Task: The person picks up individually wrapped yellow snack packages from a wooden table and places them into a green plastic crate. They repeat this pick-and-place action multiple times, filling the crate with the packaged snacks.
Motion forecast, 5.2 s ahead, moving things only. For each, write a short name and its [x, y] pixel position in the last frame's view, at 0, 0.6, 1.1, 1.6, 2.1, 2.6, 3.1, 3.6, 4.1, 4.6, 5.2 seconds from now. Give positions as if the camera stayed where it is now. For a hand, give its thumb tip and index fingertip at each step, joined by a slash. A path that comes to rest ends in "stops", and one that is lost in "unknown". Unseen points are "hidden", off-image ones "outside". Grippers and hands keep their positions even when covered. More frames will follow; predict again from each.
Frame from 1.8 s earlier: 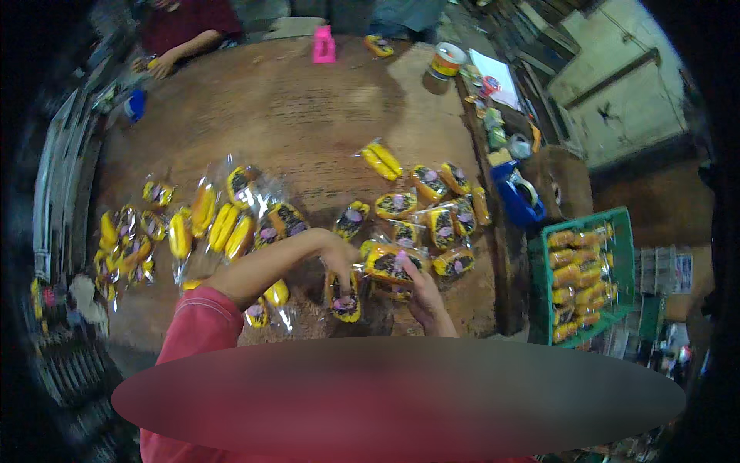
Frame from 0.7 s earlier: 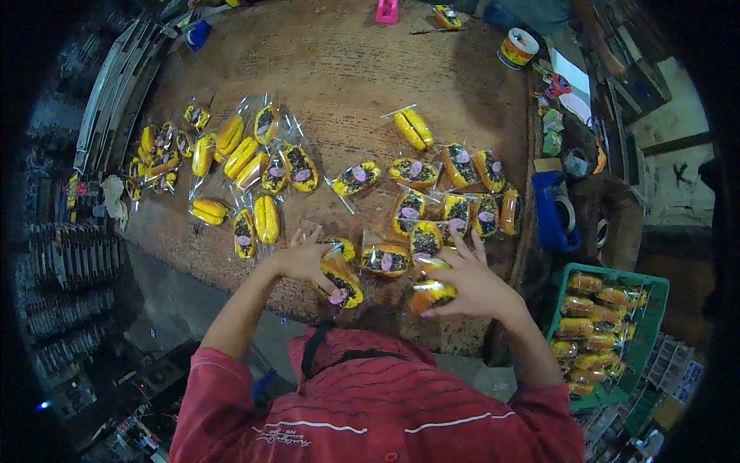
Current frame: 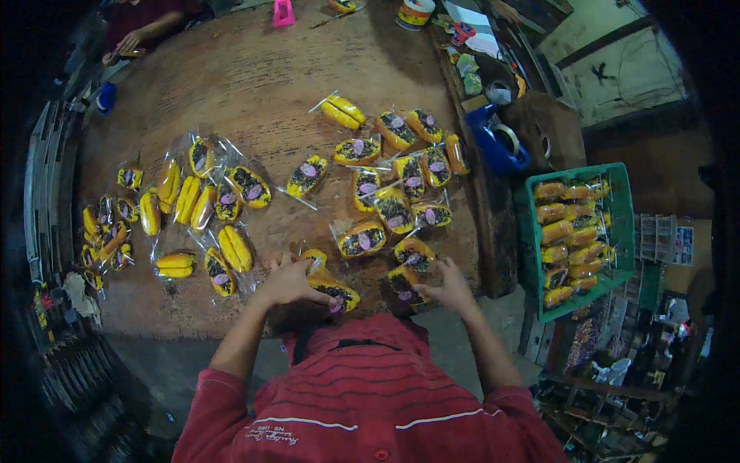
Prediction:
wrapped chocolate-topped bun: [334, 293] [335, 283] [331, 293] [325, 299] [304, 315] [305, 327] [336, 361] [330, 340] [462, 275] [487, 275] [371, 316]
wrapped plain yellow bun: hidden hidden hidden [312, 285] [289, 294] [287, 308] [307, 356] [306, 327] [455, 248] [473, 256] [340, 300]
wrapped chocolate-topped bun: [313, 259] [310, 263] [290, 281] [285, 274] [262, 276] [256, 306] [280, 377] [272, 337] [433, 240] [448, 265] [304, 314]
bunch of wrapped yellow buns: [410, 271] [403, 260] [414, 267] [367, 228] [382, 279] [362, 271] [359, 270] [411, 298] [624, 245] [601, 243] [595, 250]
left hand: [331, 306]/[316, 267] [335, 291]/[323, 268] [339, 308]/[293, 288] [330, 316]/[292, 281] [306, 332]/[278, 286] [316, 343]/[274, 306] [355, 369]/[296, 365] [340, 350]/[297, 334] [466, 292]/[436, 246] [491, 288]/[464, 265] [386, 322]/[325, 311]
right hand: [414, 291]/[430, 265] [402, 281]/[409, 252] [422, 294]/[422, 262] [367, 253]/[376, 219] [396, 316]/[388, 284] [372, 287]/[363, 274] [365, 279]/[360, 267] [428, 347]/[416, 314] [617, 283]/[616, 259] [604, 282]/[599, 266] [596, 273]/[586, 250]

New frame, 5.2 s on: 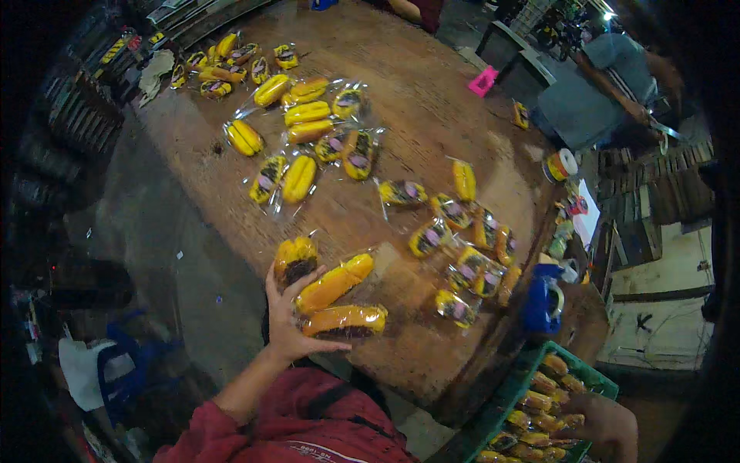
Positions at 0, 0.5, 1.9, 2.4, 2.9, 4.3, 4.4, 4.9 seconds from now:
wrapped chocolate-topped bun: [343, 322] [189, 251] [130, 223] [127, 197] [140, 166] [380, 364] [425, 379] [512, 438]
wrapped plain yellow bun: [334, 282] [190, 238] [130, 224] [128, 191] [147, 151] hidden hidden [546, 435]
wrapped chocolate-topped bun: [295, 260] [165, 219] [114, 210] [116, 175] [133, 138] [328, 313] [387, 337] [507, 421]
pile of wrapped yellow buns: [283, 110] [286, 108] [306, 73] [294, 51] [317, 52] [347, 55] stops
left hand: [346, 342]/[315, 276] [182, 265]/[173, 232] [131, 212]/[134, 220] [132, 177]/[138, 180] [149, 142]/[156, 139] [313, 317]/[370, 333] [373, 333]/[418, 340] [529, 410]/[532, 402]
right hand: [555, 444]/[556, 423] [268, 179]/[312, 142] [212, 69]/[214, 61] [222, 134]/[218, 119] [293, 120]/[302, 95] [455, 413]/[448, 397] [475, 435]/[475, 417] outside/[565, 451]

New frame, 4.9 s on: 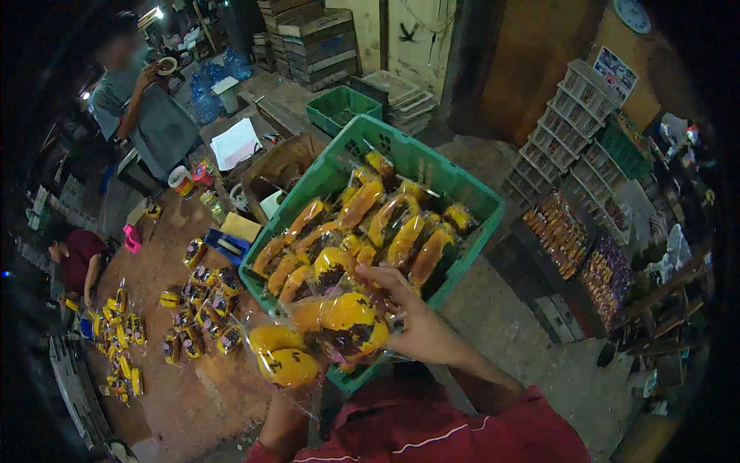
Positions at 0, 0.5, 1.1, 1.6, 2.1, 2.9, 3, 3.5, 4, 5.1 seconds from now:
wrapped chocolate-topped bun: [350, 328] [325, 311] [271, 321] [283, 318] [325, 160] [345, 132] [335, 151] [352, 187] [352, 197] [352, 197]
wrapped plain yellow bun: [312, 313] [301, 304] [265, 286] [269, 292] [266, 328] [229, 383] stops
wrapped chocolate-topped bun: [333, 269] [373, 203] [344, 188] [337, 190] [337, 190] [337, 190] [337, 190] [339, 180] [327, 174] [328, 183]
left hand: [278, 330]/[297, 306] [264, 379]/[282, 322] [278, 336]/[270, 320] [317, 337]/[266, 295] [276, 328]/[254, 320] [268, 276]/[243, 266] [299, 223]/[270, 204] [333, 195]/[333, 168] [325, 190]/[307, 167] [342, 217]/[338, 207]
right hand: [358, 350]/[356, 276] [405, 238]/[399, 183] [371, 185]/[341, 176] [321, 329]/[297, 287] [350, 164]/[351, 142] [370, 147]/[370, 122] [365, 162]/[359, 133] [372, 194]/[361, 169] [362, 179]/[355, 174] [342, 186]/[336, 164]

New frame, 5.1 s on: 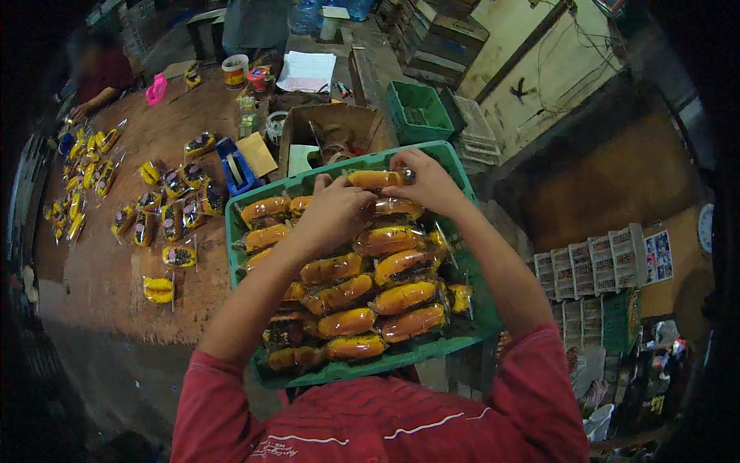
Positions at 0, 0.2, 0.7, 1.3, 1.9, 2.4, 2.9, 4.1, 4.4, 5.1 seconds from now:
wrapped plain yellow bun: [158, 289] [158, 289] [158, 289] [158, 289] [172, 280] [309, 172] hidden [399, 175] hidden hidden
wrapped chocolate-topped bun: [179, 256] [179, 256] [179, 256] [179, 256] [185, 244] [472, 276] [460, 276] hidden hidden [456, 283]
wrapped chocolate-topped bun: [377, 179] [359, 184] [360, 184] hidden hidden hidden hidden hidden [386, 180] [387, 182]
left hand: [367, 219]/[369, 207] [366, 222]/[371, 202] [367, 220]/[370, 200] [352, 214]/[344, 179] [173, 299]/[166, 270] [302, 200]/[314, 148] [414, 198]/[444, 183] [386, 188]/[388, 163] [382, 182]/[388, 156] [334, 227]/[329, 174]
right hand: [387, 191]/[396, 166] [392, 177]/[389, 162] [449, 252]/[454, 229] [353, 286]/[396, 223] [188, 249]/[215, 229] [461, 287]/[498, 293] [455, 295]/[479, 291] [401, 225]/[396, 211] [416, 220]/[418, 199] [377, 326]/[367, 299]

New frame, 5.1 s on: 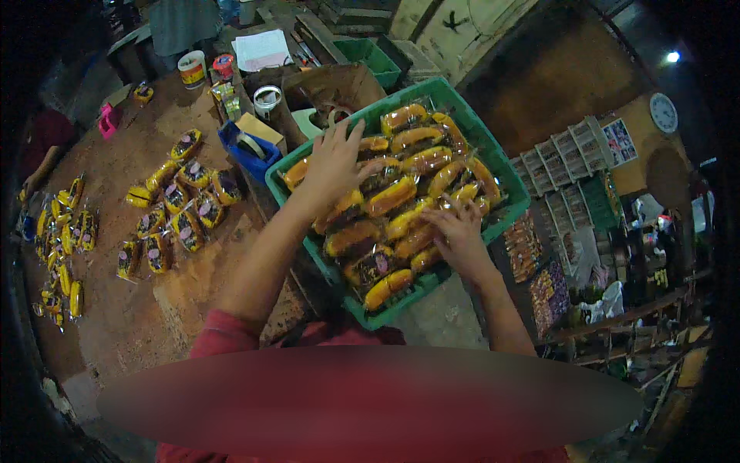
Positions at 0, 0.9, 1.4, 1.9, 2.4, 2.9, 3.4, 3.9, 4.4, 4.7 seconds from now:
green plastic crate: [401, 199] [401, 199] [401, 199] [401, 199] [401, 199] [401, 199] [401, 199] [401, 199] [421, 175] [365, 153]
left hand: [378, 163]/[359, 121] [325, 185]/[311, 155] [323, 204]/[309, 155] [337, 180]/[325, 143] [387, 202]/[374, 140] [396, 191]/[371, 133] [421, 153]/[408, 110] [262, 222]/[238, 221] [292, 229]/[296, 236] [340, 197]/[332, 201]
right hand: [439, 234]/[425, 214] [406, 294]/[385, 253] [394, 294]/[357, 239] [421, 277]/[412, 223] [441, 257]/[415, 217] [457, 241]/[457, 189] [478, 222]/[490, 189] [490, 146]/[491, 146] [474, 145]/[471, 151] [425, 121]/[427, 119]

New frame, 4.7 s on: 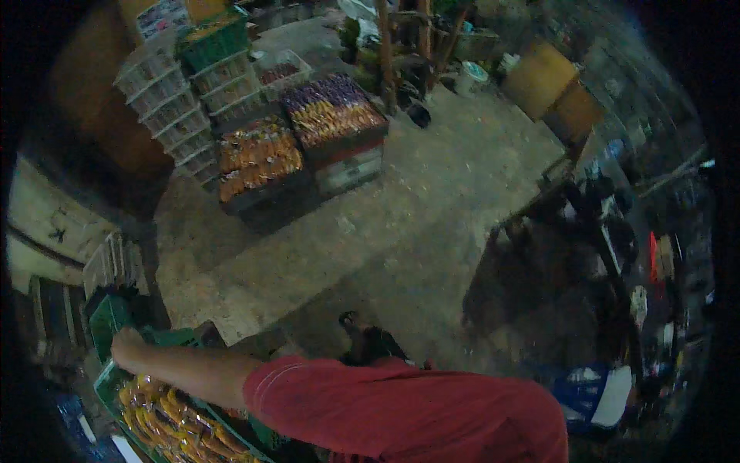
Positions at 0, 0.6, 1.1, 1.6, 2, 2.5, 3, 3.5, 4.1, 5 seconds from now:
green plastic crate: [173, 414] [206, 412] [202, 423] [203, 430] [198, 425] [204, 418] [144, 279] [175, 226] [198, 257] [200, 242]
left hand: [213, 444]/[220, 439] outside outside outside outside outside [168, 427]/[167, 427] [162, 308]/[178, 305] [195, 305]/[210, 305] [234, 307]/[248, 313]
right hand: [130, 360]/[128, 354] [132, 347]/[138, 327] [133, 332]/[141, 318] [133, 321]/[141, 315] [137, 340]/[146, 326] [137, 333]/[157, 322] [127, 173]/[145, 187] [184, 164]/[202, 168] [209, 212]/[215, 205] [197, 260]/[200, 253]

